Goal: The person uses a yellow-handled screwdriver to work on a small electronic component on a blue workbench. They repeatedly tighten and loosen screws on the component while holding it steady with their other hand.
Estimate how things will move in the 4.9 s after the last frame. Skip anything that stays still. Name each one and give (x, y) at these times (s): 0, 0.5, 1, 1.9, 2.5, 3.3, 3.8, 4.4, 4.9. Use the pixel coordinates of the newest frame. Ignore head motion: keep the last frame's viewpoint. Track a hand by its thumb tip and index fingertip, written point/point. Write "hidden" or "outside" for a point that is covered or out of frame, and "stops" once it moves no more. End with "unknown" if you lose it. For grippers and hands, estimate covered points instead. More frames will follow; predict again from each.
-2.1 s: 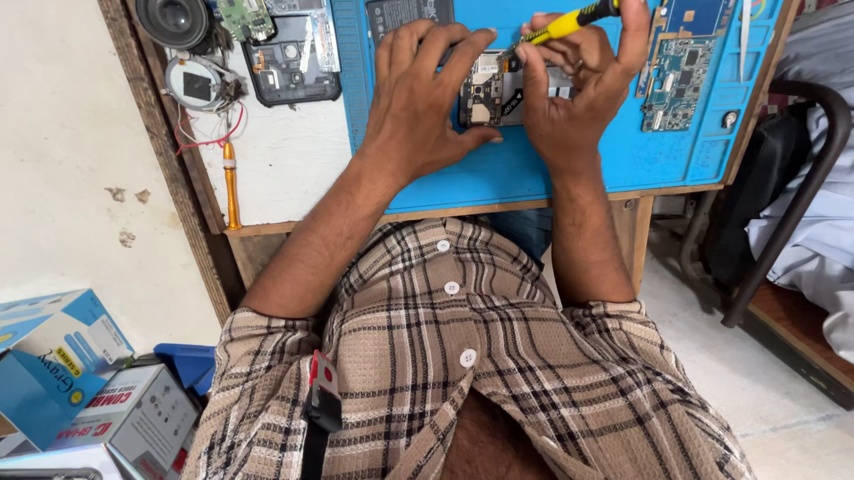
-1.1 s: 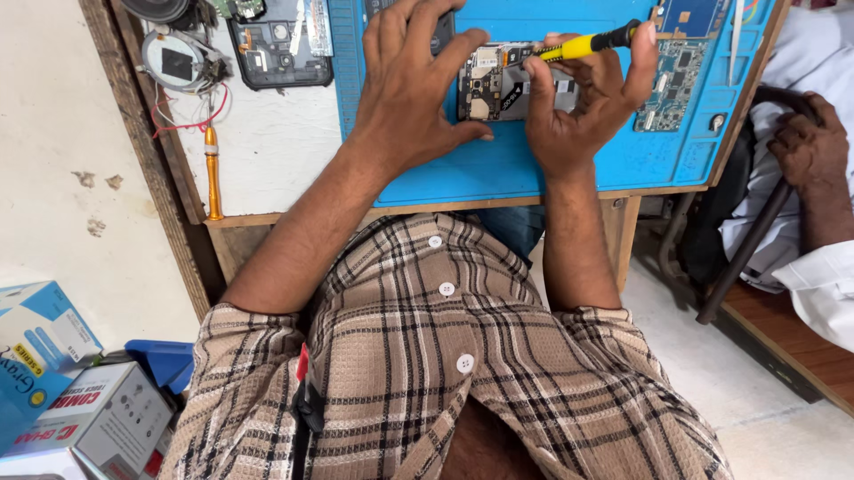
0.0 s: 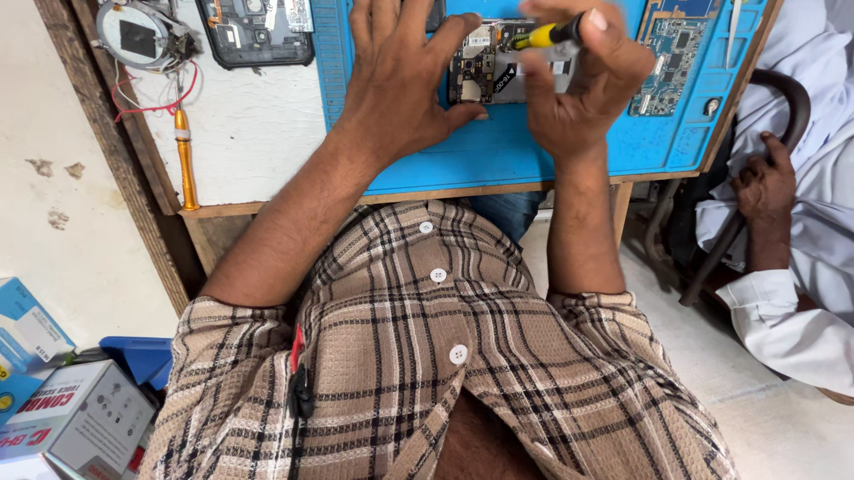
yellow and black screwdriver: (538, 36) (550, 37) (545, 41) hidden hidden hidden (544, 66) (536, 65) (535, 83)
left hand: (478, 115)/(471, 26) (455, 75)/outside (427, 59)/(451, 30) (491, 152)/(492, 65) (491, 155)/(489, 59) (491, 158)/(487, 62) (486, 158)/(483, 68) (484, 154)/(487, 52) (481, 164)/(494, 48)
right hand: (520, 76)/(588, 36) (522, 70)/(607, 22) (538, 59)/(585, 28) (520, 77)/(569, 49) (517, 75)/(567, 42) (517, 78)/(553, 43) (515, 72)/(563, 28) (512, 69)/(561, 29) (508, 96)/(564, 58)

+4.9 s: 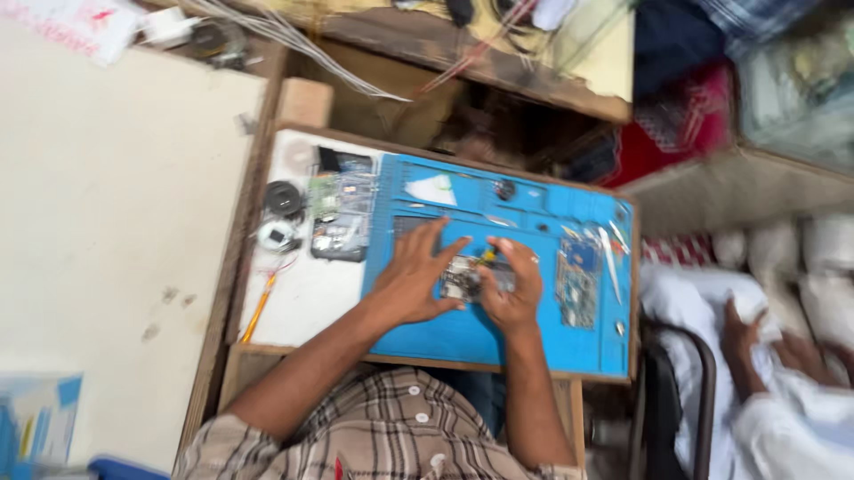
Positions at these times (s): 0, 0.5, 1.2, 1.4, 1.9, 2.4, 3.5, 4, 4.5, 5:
left hand: (461, 309)/(466, 238) (454, 311)/(455, 244) stops
right hand: (475, 264)/(501, 243) (475, 263)/(494, 255) (481, 262)/(507, 253) (479, 263)/(503, 252) (472, 262)/(503, 252) (476, 259)/(506, 249) (470, 255)/(504, 228) (468, 254)/(504, 226) (478, 253)/(514, 232) (475, 258)/(508, 243)

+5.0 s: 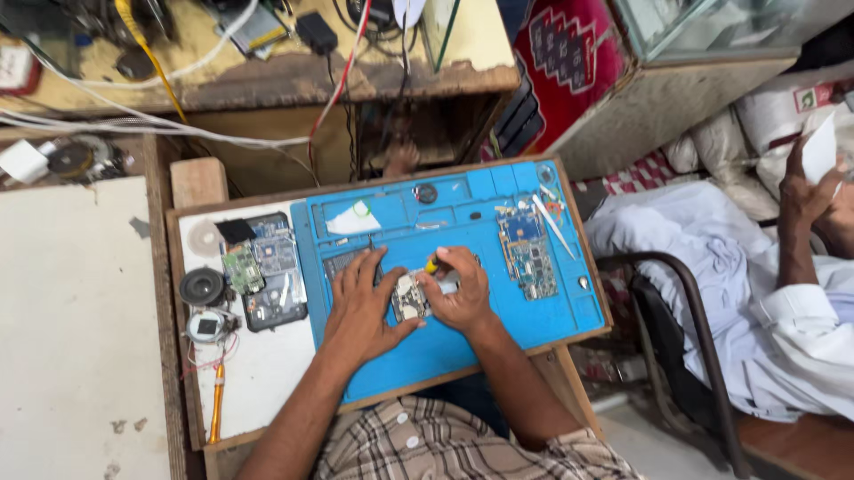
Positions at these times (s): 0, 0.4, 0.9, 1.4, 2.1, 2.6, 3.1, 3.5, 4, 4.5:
left hand: (419, 330)/(401, 275) (422, 327)/(404, 270) (423, 327)/(407, 271) (432, 334)/(415, 278) (431, 334)/(410, 277) (433, 333)/(412, 276) stops
right hand: (418, 279)/(440, 258) (414, 273)/(437, 245) (414, 276)/(438, 243) (420, 285)/(444, 250) (421, 283)/(442, 247) (434, 289)/(444, 266) (440, 284)/(448, 269) (431, 291)/(444, 268) (424, 288)/(438, 257) (426, 286)/(443, 255)

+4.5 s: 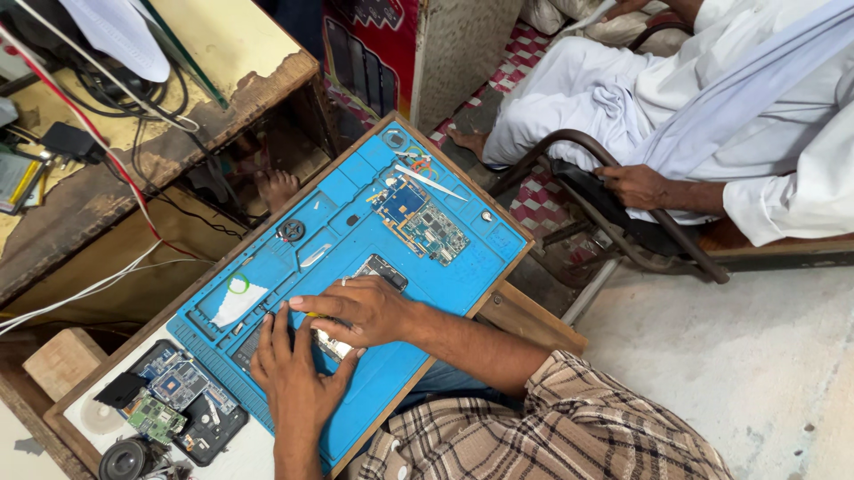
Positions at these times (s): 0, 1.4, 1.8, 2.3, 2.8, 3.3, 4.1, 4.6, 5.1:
yellow and black screwdriver: (312, 315) (327, 315) (327, 318) (326, 318) (325, 319) (324, 320) (332, 316) hidden hidden
right hand: (314, 327)/(295, 298) (318, 329)/(318, 299) (321, 330)/(322, 305) (316, 333)/(318, 312) (313, 332)/(317, 311) (315, 328)/(316, 306) (322, 331)/(319, 302) (322, 336)/(321, 309) (319, 332)/(321, 314)

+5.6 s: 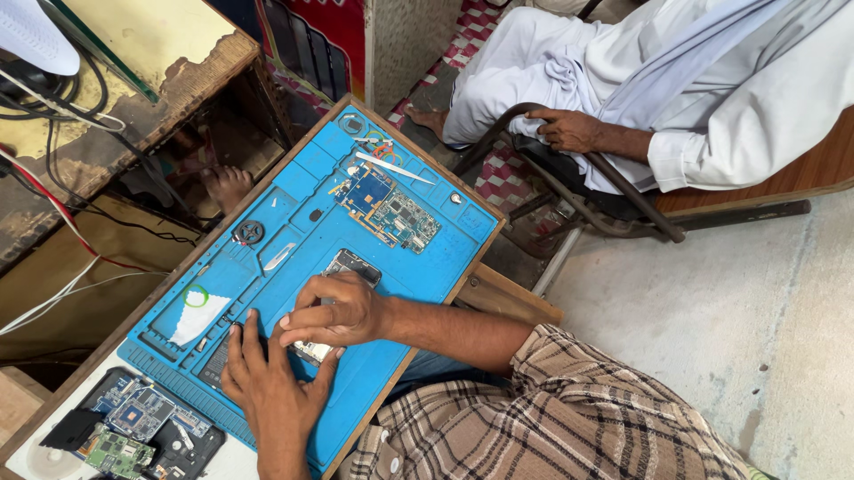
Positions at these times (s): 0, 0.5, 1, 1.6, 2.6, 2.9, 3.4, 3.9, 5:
yellow and black screwdriver: hidden hidden hidden hidden (303, 320) (299, 322) (292, 324) (282, 325) (279, 321)
left hand: (339, 352)/(282, 327) (337, 351)/(281, 324) (337, 354)/(282, 325) (221, 420)/(165, 347) (322, 348)/(292, 334) (325, 350)/(291, 334) (323, 349)/(295, 329) (312, 357)/(277, 328) (304, 348)/(277, 327)
right hand: (285, 344)/(284, 319) (284, 345)/(282, 323) (281, 336)/(281, 313) (287, 330)/(283, 306) (294, 331)/(290, 308) (293, 331)/(287, 313) (286, 329)/(280, 310) stops

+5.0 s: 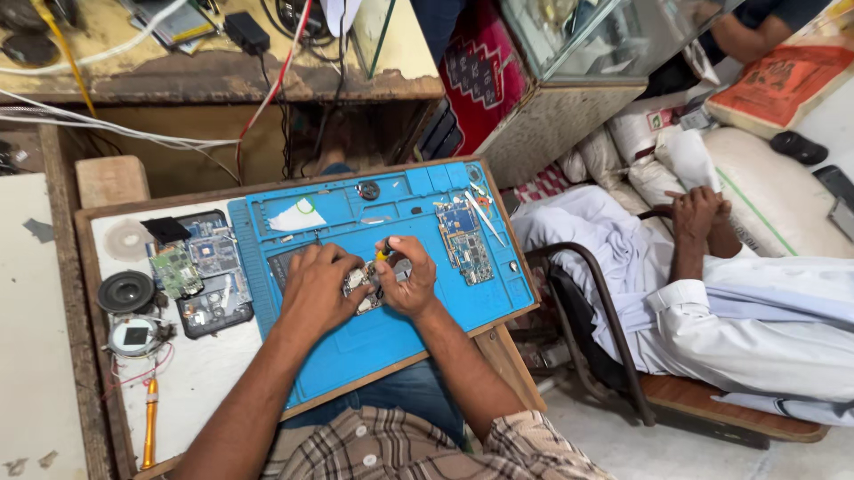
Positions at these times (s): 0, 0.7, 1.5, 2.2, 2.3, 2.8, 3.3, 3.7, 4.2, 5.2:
yellow and black screwdriver: (383, 255) (382, 257) (374, 258) (376, 258) (378, 258) (372, 266) (366, 273) (380, 261) stops
right hand: (376, 261)/(394, 240) (376, 267)/(392, 241) (370, 273)/(387, 251) (368, 269)/(389, 249) (370, 272)/(390, 252) (367, 280)/(377, 264) (372, 277)/(378, 261) (365, 277)/(385, 254) (374, 275)/(392, 249) (373, 273)/(395, 244)

